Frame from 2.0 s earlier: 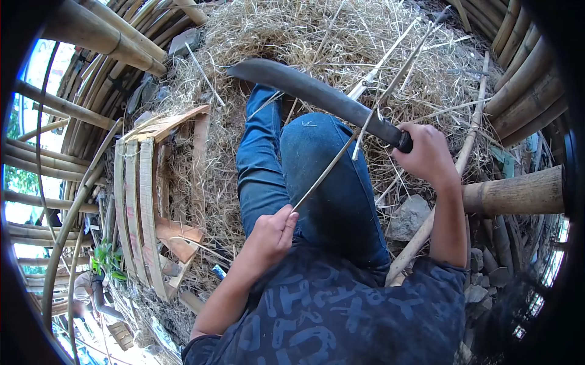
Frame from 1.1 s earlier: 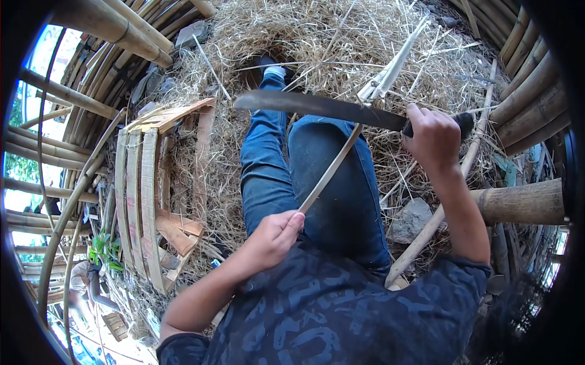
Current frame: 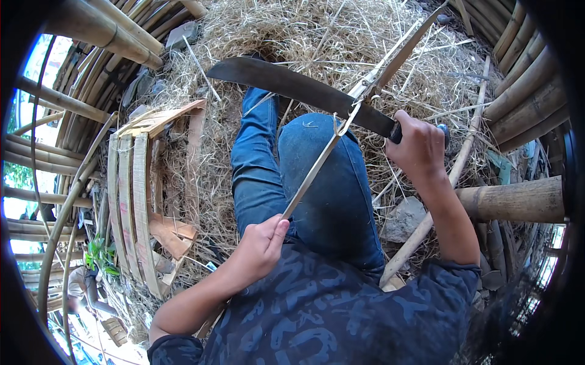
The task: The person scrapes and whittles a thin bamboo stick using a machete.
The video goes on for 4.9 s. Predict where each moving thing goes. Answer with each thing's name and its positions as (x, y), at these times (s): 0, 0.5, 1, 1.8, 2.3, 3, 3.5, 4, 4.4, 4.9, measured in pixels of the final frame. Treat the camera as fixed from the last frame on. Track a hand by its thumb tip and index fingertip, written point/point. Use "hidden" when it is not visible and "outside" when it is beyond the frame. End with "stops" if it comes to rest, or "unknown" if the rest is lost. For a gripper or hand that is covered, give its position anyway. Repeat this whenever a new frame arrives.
machete with black handle: (320, 95) (321, 102) (325, 101) (266, 106) (267, 110) (271, 127) (274, 127) (277, 124) (279, 124) (324, 85)
thin bamboo stick: (320, 162) (313, 170) (297, 154) (313, 117) (311, 112) (317, 122) (319, 127) (322, 126) (323, 125) (316, 136)
left hand: (285, 219)/(279, 237) (286, 219)/(280, 240) (274, 194)/(272, 216) (289, 159)/(287, 181) (289, 160)/(284, 189) (292, 164)/(289, 180) (295, 165)/(288, 179) (295, 168)/(287, 180) (295, 169)/(287, 181) (293, 172)/(282, 184)
right hand: (389, 136)/(398, 126) (396, 122)/(400, 114) (401, 138)/(408, 131) (319, 164)/(337, 151) (315, 160)/(339, 150) (309, 158)/(345, 153) (316, 158)/(353, 152) (322, 157)/(358, 152) (324, 156)/(361, 150) (358, 128)/(387, 133)

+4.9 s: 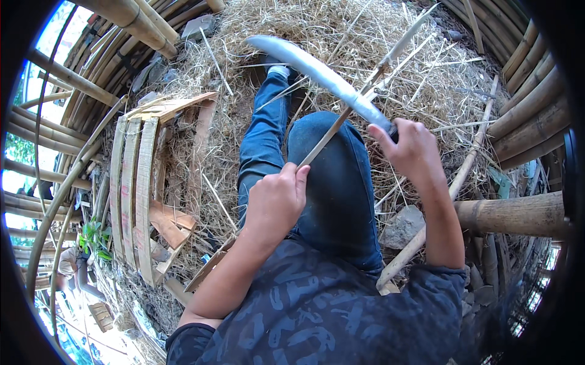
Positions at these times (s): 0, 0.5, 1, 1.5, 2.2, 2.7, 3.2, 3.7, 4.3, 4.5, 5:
machete with black handle: (340, 88) (310, 110) (301, 136) (295, 135) (293, 121) (313, 98) (336, 84) (375, 67) (414, 74) (418, 75) (421, 88)
thin bamboo stick: (329, 135) (327, 142) (338, 131) (344, 139) (348, 132) (337, 142) (339, 141) (340, 142) (347, 140) stops
left hand: (304, 167)/(292, 179) (297, 175)/(287, 184) (300, 173)/(289, 178) (308, 174)/(300, 180) (308, 174)/(299, 177) (308, 175)/(299, 180) (309, 175)/(299, 180) (310, 174)/(299, 179) (311, 173)/(300, 180) (312, 173)/(301, 179) (315, 171)/(303, 175)
right hand: (369, 130)/(395, 139) (352, 156)/(376, 162) (342, 165)/(374, 151) (331, 163)/(364, 156) (334, 156)/(367, 150) (352, 142)/(384, 145) (370, 127)/(399, 132) (400, 110)/(421, 123) (407, 109)/(398, 129) (398, 116)/(399, 132) (394, 140)/(396, 144)

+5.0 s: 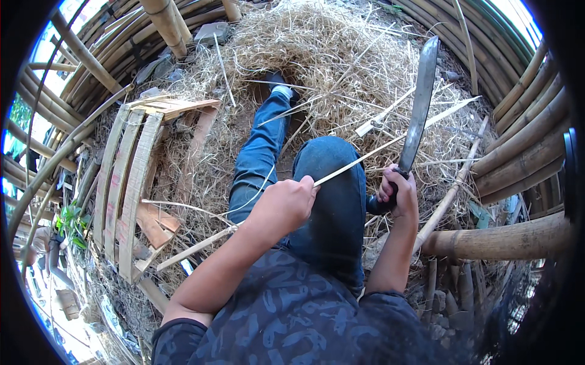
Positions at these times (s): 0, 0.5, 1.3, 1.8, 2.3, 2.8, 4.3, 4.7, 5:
machete with black handle: (417, 126) (414, 127) (440, 162) (434, 151) (401, 138) (388, 140) (416, 138) (401, 147) (415, 142)
thin bamboo stick: (346, 168) (335, 172) (322, 197) (330, 189) (326, 174) (345, 178) (392, 176) (385, 183) (382, 190)
left hand: (315, 189)/(302, 191) (323, 188)/(307, 191) (323, 303)/(325, 286) (208, 241)/(202, 235) (228, 241)/(227, 244) (254, 244)/(248, 244) (297, 239)/(288, 241) (297, 237)/(287, 240) (291, 236)/(288, 238)
right hand: (386, 169)/(388, 173) (388, 165)/(381, 161) (412, 163)/(409, 163) (402, 158)/(401, 158) (377, 178)/(373, 159) (370, 212)/(366, 202) (395, 213)/(402, 204) (381, 225)/(388, 217) (391, 216)/(397, 207)

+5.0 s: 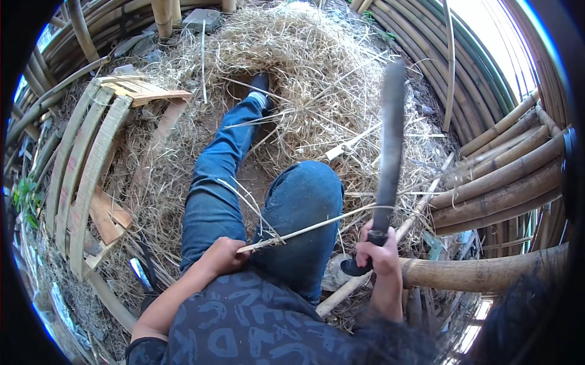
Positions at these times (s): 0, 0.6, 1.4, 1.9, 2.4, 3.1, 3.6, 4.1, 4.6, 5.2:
machete with black handle: (388, 178) (346, 184) (309, 194) (285, 205) (349, 178) (292, 193) (321, 178) (323, 186) (336, 180) (356, 172)
thin bamboo stick: (344, 215) (334, 213) (334, 208) (337, 210) (351, 196) (345, 207) (346, 198) (347, 200) (356, 203) (373, 197)
left hand: (247, 251)/(243, 252) (244, 249)/(239, 251) (241, 247)/(235, 251) (241, 247)/(236, 249) (240, 242)/(232, 245) (244, 235)/(237, 236) (248, 238)/(240, 242) (250, 239)/(243, 241) (255, 230)/(251, 229) (262, 217)/(258, 211)
right hand: (354, 245)/(360, 238) (328, 264)/(334, 254) (313, 273)/(317, 262) (304, 275)/(306, 267) (323, 252)/(330, 246) (319, 255)/(321, 252) (327, 255)/(333, 249) (326, 265)/(328, 257) (330, 259)/(334, 253) (334, 245)/(343, 242)

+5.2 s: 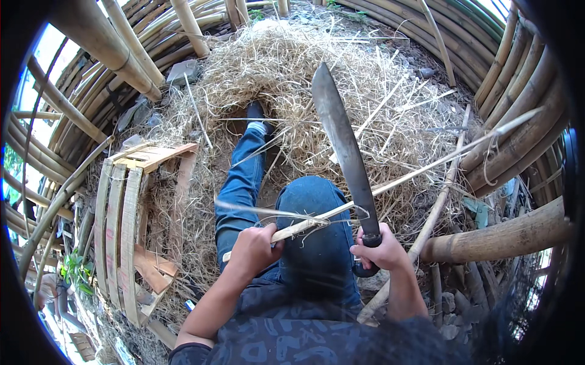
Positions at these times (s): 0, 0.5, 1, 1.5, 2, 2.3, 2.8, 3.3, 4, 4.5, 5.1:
machete with black handle: (354, 172) (355, 169) (346, 160) (344, 162) (370, 156) (346, 164) (324, 177) (337, 176) (337, 171) (354, 167) (345, 174)
thin bamboo stick: (384, 189) (385, 187) (374, 171) (372, 170) (384, 164) (368, 172) (365, 179) (366, 179) (363, 180) (373, 178) (368, 181)
right hand: (351, 250)/(361, 245) (351, 249)/(357, 243) (349, 226)/(362, 224) (347, 234)/(358, 229) (353, 230)/(360, 228) (353, 233)/(359, 231) (342, 250)/(349, 242) (351, 245)/(344, 235) (354, 240)/(351, 231) (352, 241)/(355, 235) (351, 240)/(352, 235)

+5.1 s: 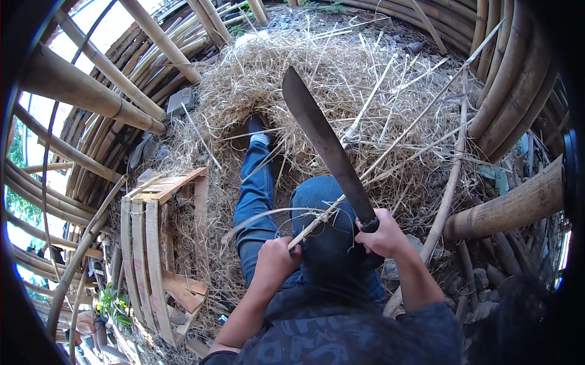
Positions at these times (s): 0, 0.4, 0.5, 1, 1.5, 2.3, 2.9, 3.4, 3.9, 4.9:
machete with black handle: (341, 170) (332, 176) (319, 185) (339, 170) (349, 164) (344, 165) (345, 150) (335, 168) (357, 154) (338, 161)
thin bamboo stick: (368, 172) (366, 174) (368, 178) (370, 179) (380, 172) (382, 178) (384, 165) (383, 171) (385, 168) (370, 165)
left hand: (297, 244)/(291, 248) (297, 246)/(292, 249) (299, 246)/(295, 247) (298, 245)/(294, 247) (299, 246)/(295, 248) (306, 246)/(303, 249) (305, 242)/(304, 245) (303, 242)/(302, 244) (305, 242)/(303, 245) (306, 258)/(301, 251)
right hand: (358, 235)/(359, 230) (351, 245)/(351, 234) (349, 247)/(348, 234) (357, 235)/(362, 229) (361, 239)/(362, 230) (360, 243)/(366, 235) (362, 228)/(368, 220) (361, 242)/(367, 232) (361, 240)/(366, 230) (371, 221)/(374, 213)

